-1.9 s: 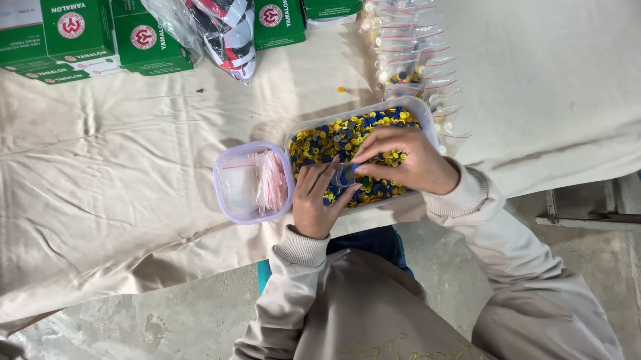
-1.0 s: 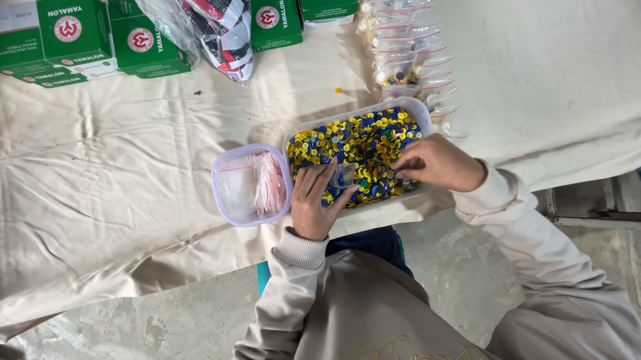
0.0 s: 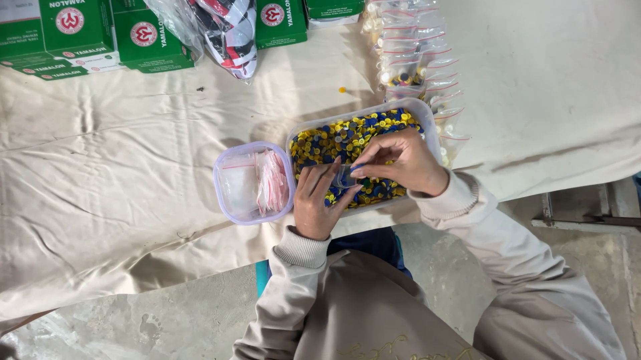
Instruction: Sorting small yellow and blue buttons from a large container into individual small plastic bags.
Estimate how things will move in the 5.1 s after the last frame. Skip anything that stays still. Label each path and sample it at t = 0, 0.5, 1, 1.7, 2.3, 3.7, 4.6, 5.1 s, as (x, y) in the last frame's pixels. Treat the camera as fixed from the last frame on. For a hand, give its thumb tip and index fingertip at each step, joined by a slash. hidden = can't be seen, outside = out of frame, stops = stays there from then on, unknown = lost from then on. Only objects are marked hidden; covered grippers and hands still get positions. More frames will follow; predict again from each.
right hand: (355, 173)/(353, 163) (359, 154)/(365, 148) (406, 181)/(402, 167) (408, 167)/(405, 160) (398, 174)/(395, 174) (370, 170)/(370, 169) (366, 172)/(360, 178) (350, 189)/(356, 184)

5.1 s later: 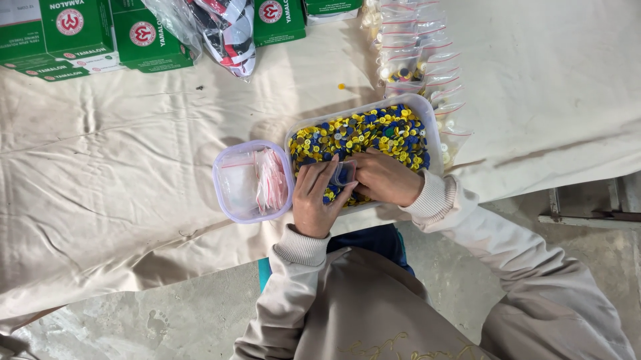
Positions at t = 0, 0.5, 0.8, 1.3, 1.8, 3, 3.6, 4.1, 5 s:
right hand: (350, 186)/(356, 181) (360, 182)/(361, 179) (376, 170)/(372, 161) (351, 171)/(347, 163) (391, 188)/(387, 181) (370, 162)/(367, 157) (391, 170)/(390, 167) (391, 169)/(390, 168) (395, 158)/(390, 160)

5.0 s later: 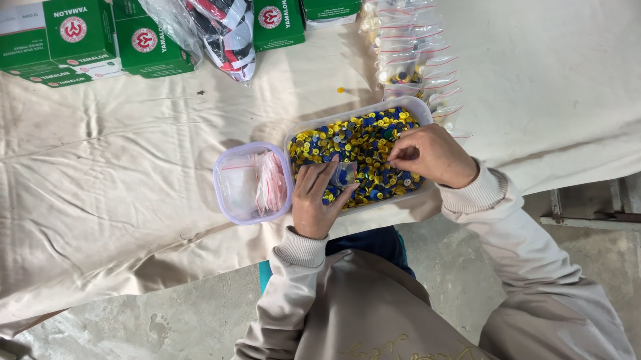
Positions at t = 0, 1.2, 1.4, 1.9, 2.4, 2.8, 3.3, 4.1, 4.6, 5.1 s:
right hand: (393, 161)/(388, 162) (387, 166)/(386, 165) (383, 167)/(380, 169) (382, 180)/(378, 171) (388, 171)/(385, 168) (398, 170)/(392, 164) (399, 166)/(396, 158) (344, 176)/(343, 169) (377, 154)/(375, 143) (383, 154)/(378, 147)

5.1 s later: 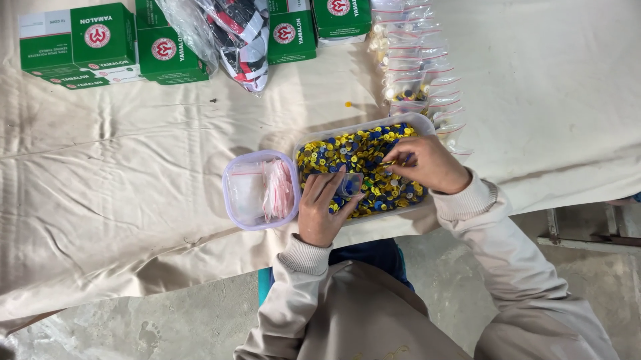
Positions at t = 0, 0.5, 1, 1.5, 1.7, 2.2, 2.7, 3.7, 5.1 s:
small zip bag of blue buttons: (351, 185) (349, 185) (346, 182) (357, 167) (366, 173) (383, 141) (408, 63) (366, 39) (366, 32)
left hand: (361, 192)/(343, 170) (360, 192)/(343, 169) (344, 184)/(340, 159) (367, 169)/(362, 148) (375, 167)/(379, 161) (382, 151)/(395, 146) (358, 156)/(335, 102) (269, 209)/(260, 201) (344, 225)/(334, 229)
right hand: (388, 166)/(383, 160) (403, 156)/(400, 144) (393, 164)/(389, 154) (368, 188)/(368, 169) (377, 172)/(381, 143) (397, 159)/(406, 152) (421, 51)/(424, 40) (374, 22)/(374, 5) (353, 231)/(352, 208)

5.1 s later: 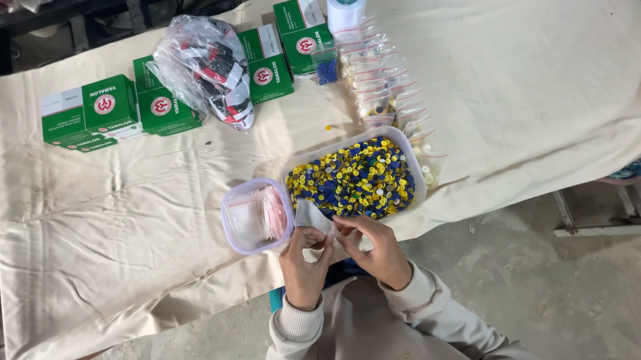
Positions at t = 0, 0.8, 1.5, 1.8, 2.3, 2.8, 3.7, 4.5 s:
small clear zip bag: (314, 218) (331, 225) (333, 184) (338, 182) (337, 193) (346, 199) (351, 195) (341, 196)
left hand: (330, 236)/(321, 240) (319, 229)/(306, 213) (349, 201)/(325, 173) (348, 190)/(343, 169) (349, 197)/(333, 181) (359, 204)/(340, 183) (366, 202)/(348, 183) (354, 201)/(335, 183)
right hand: (338, 240)/(333, 218) (353, 232)/(354, 221) (343, 190)/(350, 179) (345, 188)/(352, 176) (412, 158)/(406, 153) (413, 171)/(411, 177) (362, 186)/(364, 177) (374, 176)/(378, 175)

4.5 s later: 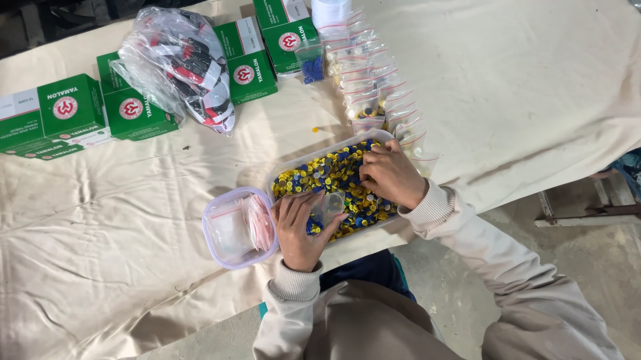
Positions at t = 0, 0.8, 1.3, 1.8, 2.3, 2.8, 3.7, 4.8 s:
right hand: (362, 181)/(367, 179) (358, 183)/(356, 178) (343, 194)/(343, 190) (357, 173)/(355, 169) (361, 170)/(361, 162) (354, 180)/(357, 174) (353, 155)/(356, 157) (349, 153)/(351, 160)

